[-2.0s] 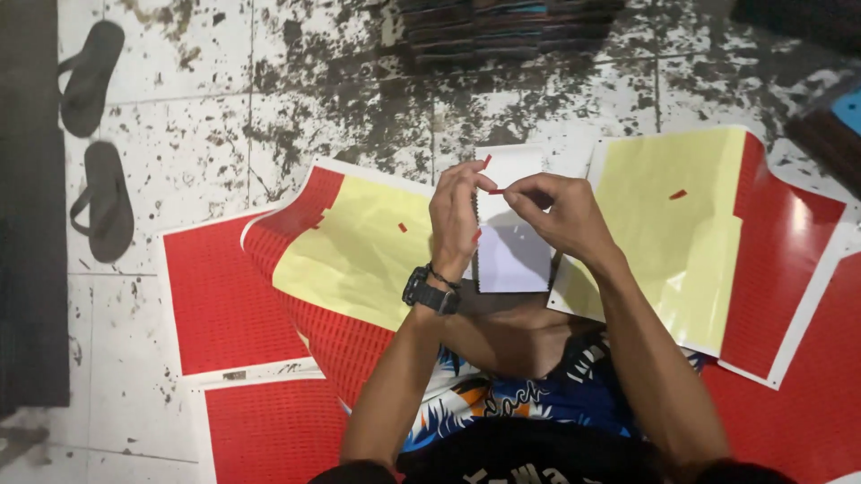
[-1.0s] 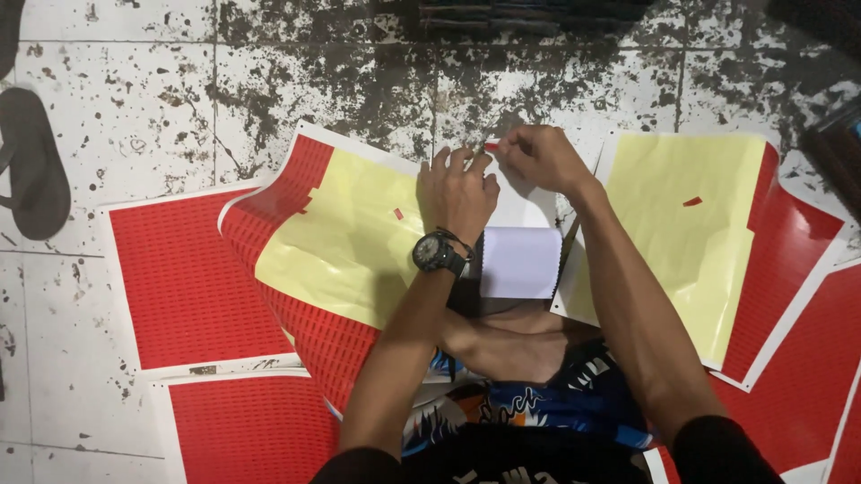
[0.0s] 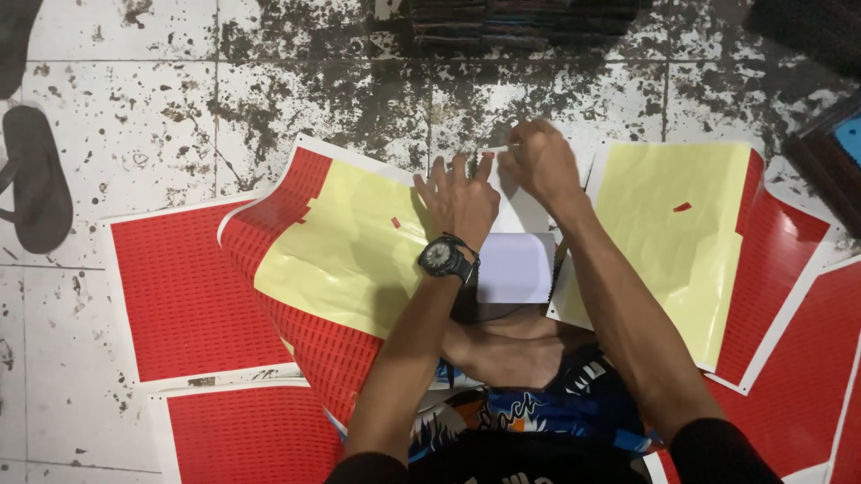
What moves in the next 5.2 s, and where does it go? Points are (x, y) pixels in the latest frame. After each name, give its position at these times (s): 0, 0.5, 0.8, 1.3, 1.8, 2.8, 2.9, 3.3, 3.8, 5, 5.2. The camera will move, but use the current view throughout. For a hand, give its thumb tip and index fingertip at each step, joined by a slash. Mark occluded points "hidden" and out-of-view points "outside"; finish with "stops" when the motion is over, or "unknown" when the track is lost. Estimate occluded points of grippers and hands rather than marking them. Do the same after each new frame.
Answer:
small red sticker: hidden (473, 152) (483, 169) (491, 158) (492, 157) hidden hidden hidden hidden hidden hidden
small red sticker: hidden hidden hidden hidden hidden (481, 158) (482, 161) (487, 174) (489, 157) hidden hidden
left hand: (484, 186)/(486, 160) (469, 176)/(460, 136) (468, 178)/(467, 138) (471, 172)/(466, 138) (478, 179)/(482, 165) (462, 171)/(461, 133) (464, 173)/(465, 133) (469, 171)/(473, 136) (468, 178)/(477, 163) (461, 169)/(464, 136) (463, 181)/(477, 159)
right hand: (507, 158)/(512, 141) (514, 162)/(516, 166) (504, 184)/(500, 174) (504, 166)/(503, 166) (503, 162)/(508, 167) (505, 184)/(500, 174) (504, 175)/(497, 171) (501, 179)/(499, 174) (504, 161)/(503, 163) (501, 183)/(497, 175) (501, 215)/(499, 181)

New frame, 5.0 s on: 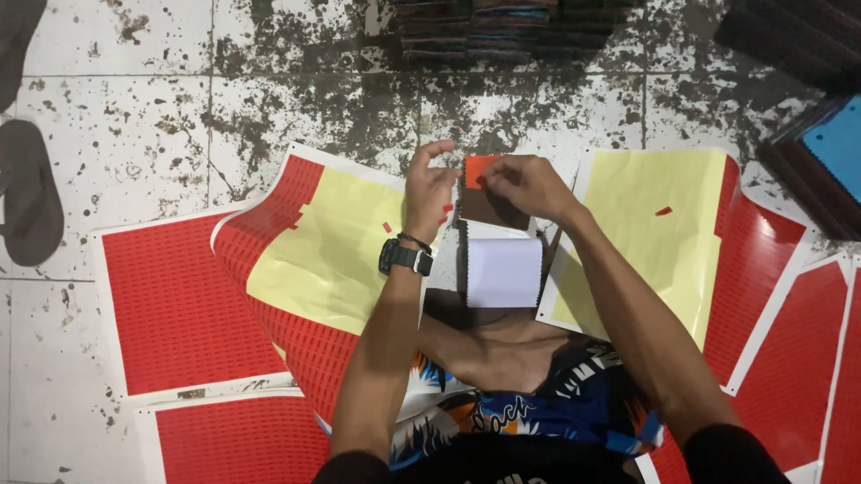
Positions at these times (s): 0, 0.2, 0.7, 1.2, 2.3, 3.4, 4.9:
left hand: (451, 175)/(454, 142) (454, 186)/(467, 165) (448, 184)/(457, 165) (446, 178)/(451, 157) (470, 191)/(467, 182) (463, 184)/(462, 169) (441, 161)/(441, 151)
right hand: (491, 188)/(487, 180) (491, 219)/(488, 186) (500, 162)/(502, 175) (495, 202)/(499, 197) (492, 169)/(498, 173) (500, 163)/(501, 164) (494, 185)/(490, 186)

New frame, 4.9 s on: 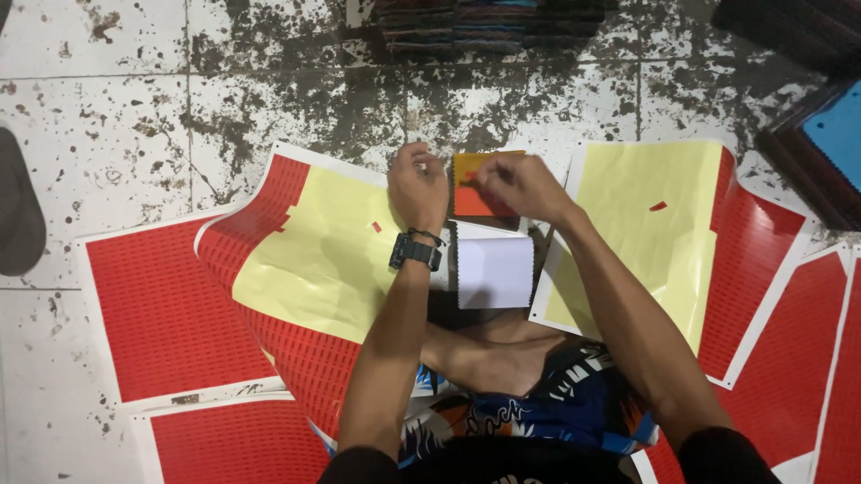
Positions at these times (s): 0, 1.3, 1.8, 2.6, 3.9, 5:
left hand: (427, 160)/(428, 150) (438, 177)/(441, 155) (433, 146)/(449, 131) (440, 151)/(440, 141) (453, 170)/(450, 162) (442, 168)/(441, 162)
right hand: (482, 183)/(478, 185) (482, 158)/(489, 160) (474, 202)/(468, 192) (472, 189)/(468, 186) (479, 163)/(479, 169) (490, 171)/(494, 172)

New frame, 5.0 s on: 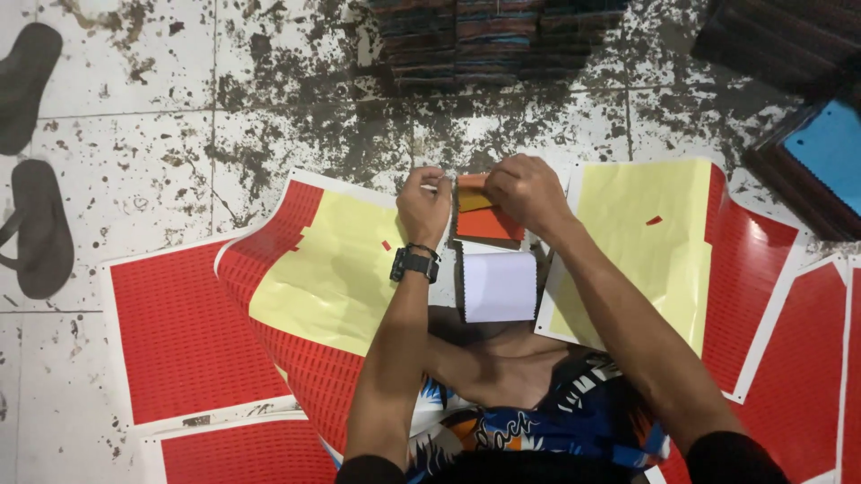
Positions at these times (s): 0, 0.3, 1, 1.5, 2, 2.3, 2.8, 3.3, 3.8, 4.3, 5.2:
fabric swatch book: (495, 247) (494, 251) (492, 250) (483, 242) (482, 247) (485, 250) (504, 231) stops
red sticker sheet with yellow backing: (666, 272) (666, 272) (666, 272) (666, 272) (666, 272) (666, 272) (692, 281) (672, 293) stops
left hand: (443, 182)/(442, 177) (455, 181)/(464, 185) (446, 178)/(454, 186) (448, 189)/(455, 192) (448, 213)/(454, 194) (515, 208)/(529, 196) (690, 301)/(699, 252) (673, 297)/(687, 257) (701, 271)/(697, 265) (684, 290)/(691, 240) (677, 283)/(683, 227)
right hand: (489, 185)/(493, 185) (488, 219)/(493, 190) (483, 209)/(484, 185) (497, 300)/(487, 284) (480, 316)/(487, 302) (609, 261)/(633, 228) (668, 250)/(683, 246) (669, 274)/(686, 264) (685, 289)/(700, 260) (682, 263)/(692, 263) (681, 256)/(695, 255)

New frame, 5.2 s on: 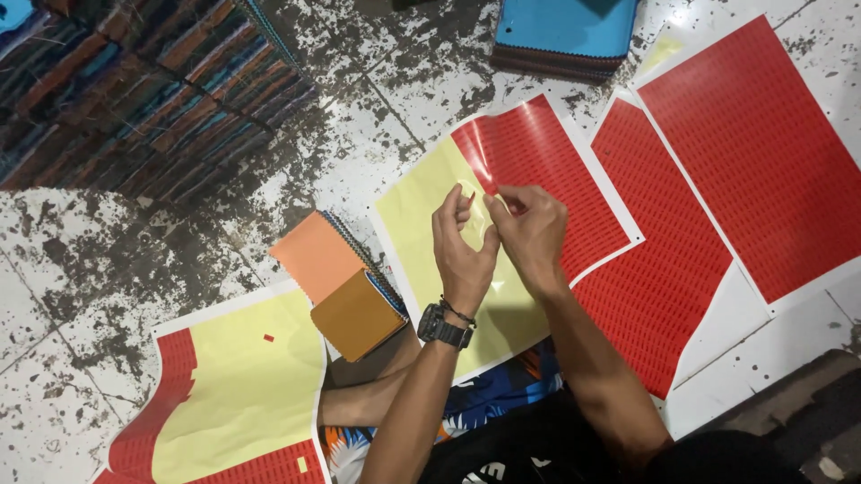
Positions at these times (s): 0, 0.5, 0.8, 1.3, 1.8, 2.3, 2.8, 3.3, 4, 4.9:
left hand: (495, 230)/(459, 186) (494, 231)/(458, 186) (481, 218)/(439, 180) (487, 199)/(439, 148) (497, 202)/(437, 153) (486, 195)/(437, 154) (486, 196)/(445, 148) (485, 200)/(435, 160) (444, 187)/(407, 163) (471, 180)/(423, 140)
right hand: (488, 202)/(500, 191) (496, 203)/(501, 198) (496, 203)/(503, 194) (500, 213)/(499, 206) (506, 227)/(498, 206) (485, 208)/(498, 197) (490, 207)/(498, 202) (498, 221)/(493, 193) (482, 217)/(488, 207) (490, 190)/(499, 177)

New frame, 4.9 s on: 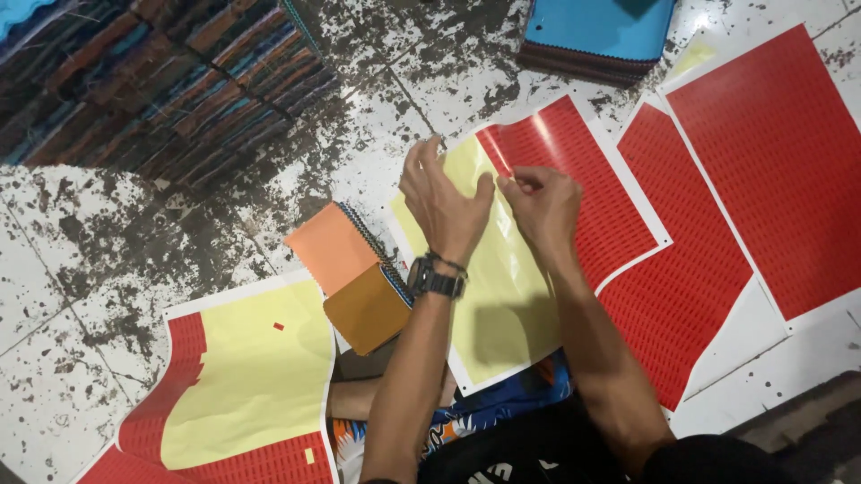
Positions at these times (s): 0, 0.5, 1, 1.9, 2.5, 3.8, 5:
red sticker sheet with yellow backing: (525, 235) (528, 242) (508, 220) stops
left hand: (485, 176)/(440, 133) (489, 150)/(445, 108) (324, 198)/(355, 170) (286, 257)/(282, 251) (290, 253)/(287, 240) (276, 252)/(253, 225) (293, 254)/(295, 249)
right hand: (504, 188)/(513, 175) (519, 181)/(526, 174) (410, 218)/(420, 190) (297, 233)/(299, 234) (303, 231)/(308, 230) (301, 248)/(302, 244) (299, 231)/(283, 207)

